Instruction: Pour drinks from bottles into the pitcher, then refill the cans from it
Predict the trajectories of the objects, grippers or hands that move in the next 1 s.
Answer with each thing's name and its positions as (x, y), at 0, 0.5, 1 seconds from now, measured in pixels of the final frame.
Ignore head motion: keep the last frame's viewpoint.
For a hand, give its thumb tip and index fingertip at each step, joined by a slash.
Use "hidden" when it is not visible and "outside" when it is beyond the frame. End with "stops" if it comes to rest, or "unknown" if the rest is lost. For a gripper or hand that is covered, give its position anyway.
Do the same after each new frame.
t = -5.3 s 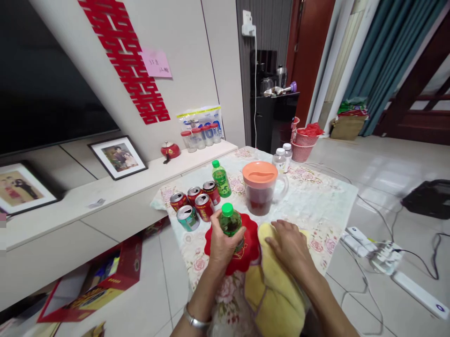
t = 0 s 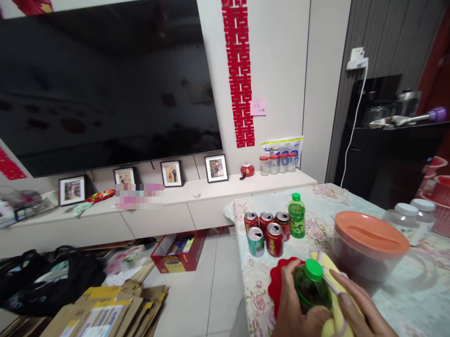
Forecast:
yellow cloth with lilac trim: hidden (327, 329) (333, 299)
left hand: (335, 316)/(304, 263) (322, 306)/(299, 265) (332, 307)/(304, 267)

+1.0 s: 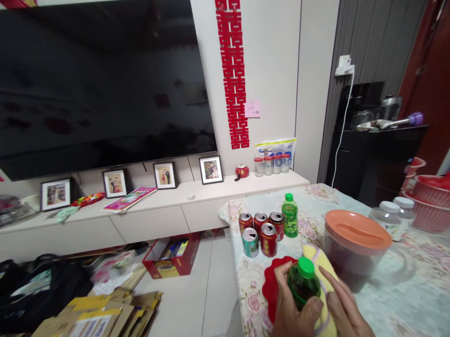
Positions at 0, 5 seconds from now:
green plastic bottle with green cap: (304, 285) (311, 298)
left hand: (322, 303)/(297, 265) (339, 325)/(304, 271)

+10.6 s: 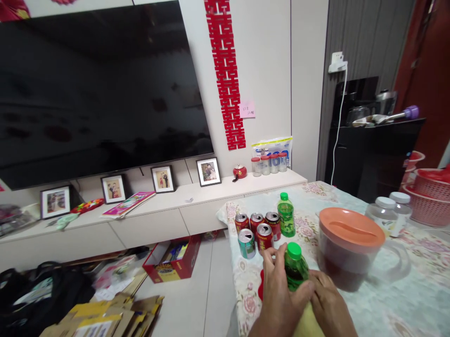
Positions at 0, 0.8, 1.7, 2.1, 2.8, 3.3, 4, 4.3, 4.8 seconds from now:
green plastic bottle with green cap: (295, 270) hidden (287, 269) (288, 266) (293, 270) (283, 276) (287, 275) (291, 272) (292, 272)
yellow cloth with lilac trim: (308, 323) (307, 323) (301, 317) (307, 307) (317, 298) (299, 299) (309, 296) (315, 303) (315, 322)
right hand: (305, 280)/(299, 279) (305, 283)/(297, 274) (301, 285)/(294, 276) (314, 284)/(310, 273) (323, 274)/(316, 265) (281, 250)/(275, 246) (285, 231)/(280, 235) (289, 242)/(288, 244) (302, 267)/(302, 281)

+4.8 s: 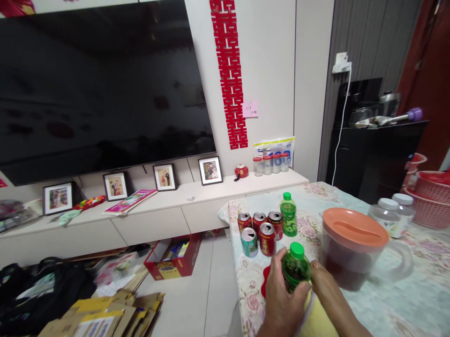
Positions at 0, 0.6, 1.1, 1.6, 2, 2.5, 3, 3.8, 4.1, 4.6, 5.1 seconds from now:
green plastic bottle with green cap: (296, 270) (294, 269) (296, 270) (291, 267) (290, 265) (291, 268) (289, 268) (288, 264) (285, 268) (285, 271) (290, 267)
yellow cloth with lilac trim: (317, 319) (313, 302) (318, 313) (310, 315) (311, 306) (309, 313) (309, 307) (307, 304) (304, 302) (311, 296) (315, 301)
left hand: (303, 288)/(287, 250) (302, 287)/(288, 250) (303, 289)/(286, 251) (295, 282)/(279, 241) (299, 280)/(281, 244) (299, 286)/(282, 243) (296, 283)/(279, 243) (298, 284)/(279, 243) (293, 277)/(280, 243) (295, 279)/(278, 241) (297, 289)/(273, 242)
right hand: (305, 266)/(305, 279) (313, 270)/(306, 255) (295, 259)/(290, 263) (300, 269)/(294, 265) (307, 268)/(305, 261) (302, 265)/(292, 264) (308, 270)/(300, 261) (304, 259)/(294, 248) (285, 252)/(276, 245) (275, 230)/(281, 244) (285, 236)/(284, 246)

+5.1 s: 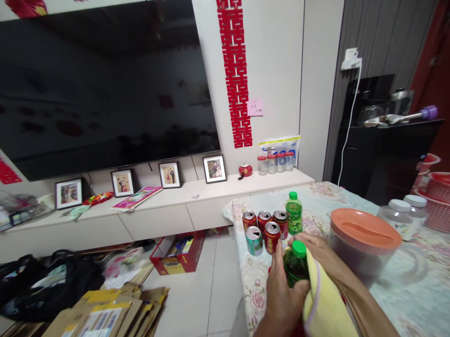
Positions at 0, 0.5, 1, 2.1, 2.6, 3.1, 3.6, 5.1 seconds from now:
yellow cloth with lilac trim: (323, 301) (319, 317) (320, 302) (312, 313) (318, 301) (312, 315) (314, 315) (318, 307)
left hand: (304, 289)/(279, 241) (305, 286)/(290, 247) (308, 287)/(292, 249) (304, 286)/(287, 243) (310, 283)/(286, 242) (301, 279)/(285, 237) (308, 281)/(290, 246) (303, 288)/(292, 246)
right hand: (292, 235)/(291, 246) (299, 265)/(299, 272) (318, 257)/(312, 252) (308, 264)/(298, 261) (319, 271)/(313, 254) (306, 274)/(301, 266) (312, 273)/(301, 263) (323, 273)/(314, 254)

